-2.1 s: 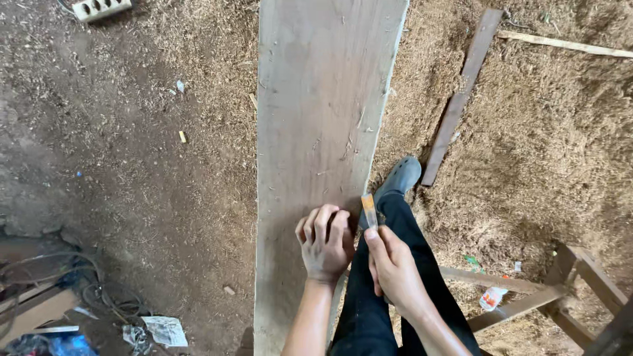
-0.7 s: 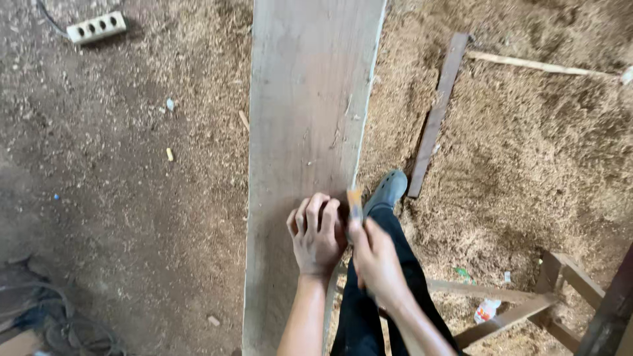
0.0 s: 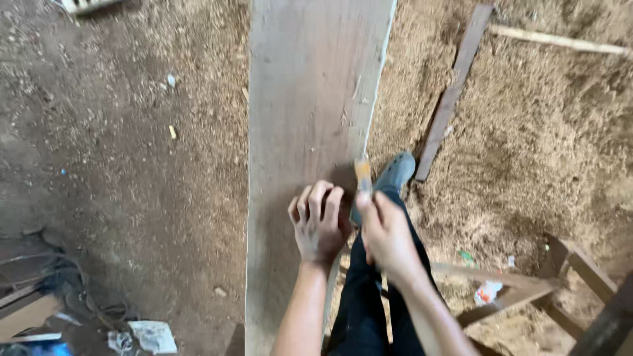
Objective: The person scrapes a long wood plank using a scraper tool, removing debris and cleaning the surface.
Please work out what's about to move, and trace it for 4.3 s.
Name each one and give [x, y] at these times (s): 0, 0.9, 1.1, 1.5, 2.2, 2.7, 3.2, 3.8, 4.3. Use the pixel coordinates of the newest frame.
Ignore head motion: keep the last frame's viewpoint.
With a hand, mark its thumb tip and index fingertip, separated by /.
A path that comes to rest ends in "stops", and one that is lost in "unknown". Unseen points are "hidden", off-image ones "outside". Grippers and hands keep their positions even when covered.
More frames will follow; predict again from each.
rusty metal scraper with dark handle: [365, 192] [372, 186] [367, 195] [367, 186] [367, 186] [395, 183] [401, 178] [415, 149] [374, 157]
left hand: [340, 206]/[337, 195] [340, 200]/[341, 189] [341, 200]/[340, 189] [341, 201]/[340, 191] [341, 202]/[341, 190] [339, 198]/[340, 187] [338, 197]/[337, 185] [339, 194]/[338, 181] [346, 182]/[341, 174]
right hand: [358, 207]/[353, 225] [365, 195]/[363, 216] [360, 195]/[358, 213] [363, 196]/[358, 214] [373, 194]/[366, 217] [395, 179]/[382, 199] [384, 189]/[400, 187] [397, 153]/[416, 158] [384, 166]/[402, 158]

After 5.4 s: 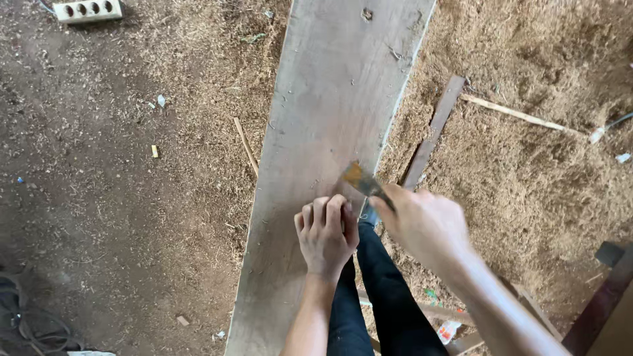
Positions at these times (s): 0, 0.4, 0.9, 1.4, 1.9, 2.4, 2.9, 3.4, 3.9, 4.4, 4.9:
rusty metal scraper with dark handle: [376, 191] [395, 194] [373, 214] [371, 214] [363, 233] [362, 245] [366, 231] [356, 247] [353, 262] [358, 248] [357, 256]
right hand: [381, 201]/[399, 203] [393, 209]/[405, 211] [372, 227]/[370, 238] [372, 226]/[373, 236] [361, 247]/[362, 260] [364, 247]/[364, 256] [365, 245]/[365, 254] [353, 264]/[353, 271] [354, 268]/[351, 279] [355, 264]/[355, 274] [353, 260]/[351, 271]

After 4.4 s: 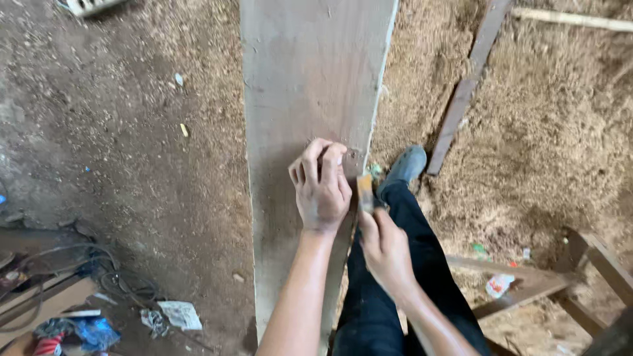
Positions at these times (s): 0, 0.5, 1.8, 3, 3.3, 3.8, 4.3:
rusty metal scraper with dark handle: [368, 209] [367, 217] [365, 209] [374, 184] [369, 178] [374, 180] [378, 174]
right hand: [364, 225]/[366, 236] [362, 221]/[362, 233] [364, 225]/[362, 230] [373, 200]/[373, 210] [368, 192]/[370, 205] [373, 187]/[372, 202] [376, 183]/[374, 198]

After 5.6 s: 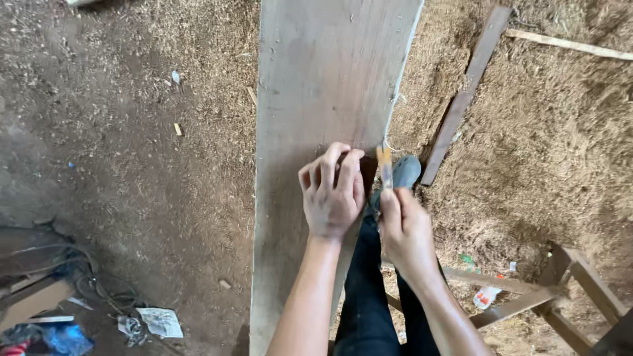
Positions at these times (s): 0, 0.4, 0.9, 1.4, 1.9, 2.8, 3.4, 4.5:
rusty metal scraper with dark handle: [387, 185] [384, 184] [383, 181] [386, 188] [411, 187] [386, 178] [391, 174] [416, 167]
right hand: [385, 193]/[381, 207] [384, 188]/[382, 200] [386, 192]/[382, 198] [385, 200]/[383, 218] [406, 196]/[400, 216] [388, 182]/[385, 198] [395, 188]/[392, 204] [425, 170]/[427, 199]

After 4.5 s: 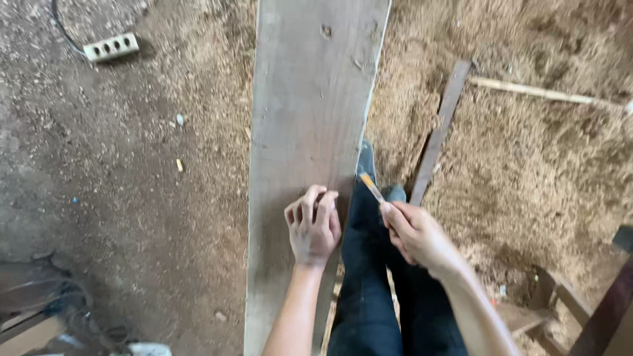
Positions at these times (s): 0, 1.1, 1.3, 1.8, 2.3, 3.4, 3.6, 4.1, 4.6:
rusty metal scraper with dark handle: [381, 200] [414, 168] [380, 200] [440, 165] [377, 172] [377, 149] [377, 125] [379, 129] [383, 123]
left hand: [332, 201]/[335, 190] [333, 188]/[334, 182] [332, 190]/[334, 182] [332, 184]/[335, 177] [337, 162]/[335, 153] [343, 135]/[341, 127] [344, 114]/[342, 107] [347, 106]/[343, 98] [348, 108]/[345, 99]
right hand: [387, 202]/[391, 226] [416, 170]/[408, 192] [392, 191]/[394, 214] [427, 150]/[415, 172] [385, 183]/[389, 202] [375, 159]/[371, 173] [377, 147]/[373, 165] [372, 125]/[369, 142] [378, 124]/[378, 135]

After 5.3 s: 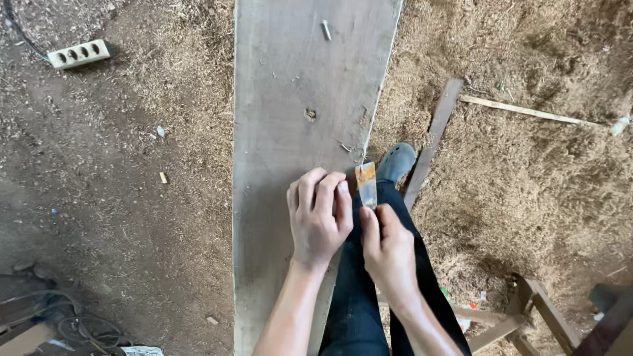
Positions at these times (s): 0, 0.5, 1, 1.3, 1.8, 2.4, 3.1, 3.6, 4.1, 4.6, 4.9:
rusty metal scraper with dark handle: [369, 204] [367, 217] [375, 205] [369, 176] [383, 167] [376, 181] [378, 168] [367, 203] [367, 174] [369, 201] [368, 194]
left hand: [343, 186]/[343, 178] [333, 174]/[331, 167] [328, 173]/[331, 167] [326, 177]/[329, 173] [327, 179]/[330, 175] [333, 177]/[335, 172] [334, 177]/[336, 171] [332, 176]/[333, 171] [333, 172]/[337, 169] [342, 167]/[342, 157] [341, 169]/[340, 159]
right hand: [370, 217]/[371, 226] [362, 218]/[366, 228] [369, 216]/[373, 229] [372, 199]/[375, 212] [375, 197]/[379, 212] [374, 195]/[374, 216] [372, 186]/[366, 210] [364, 206]/[360, 228] [370, 194]/[368, 211] [369, 189]/[366, 194] [370, 182]/[365, 194]

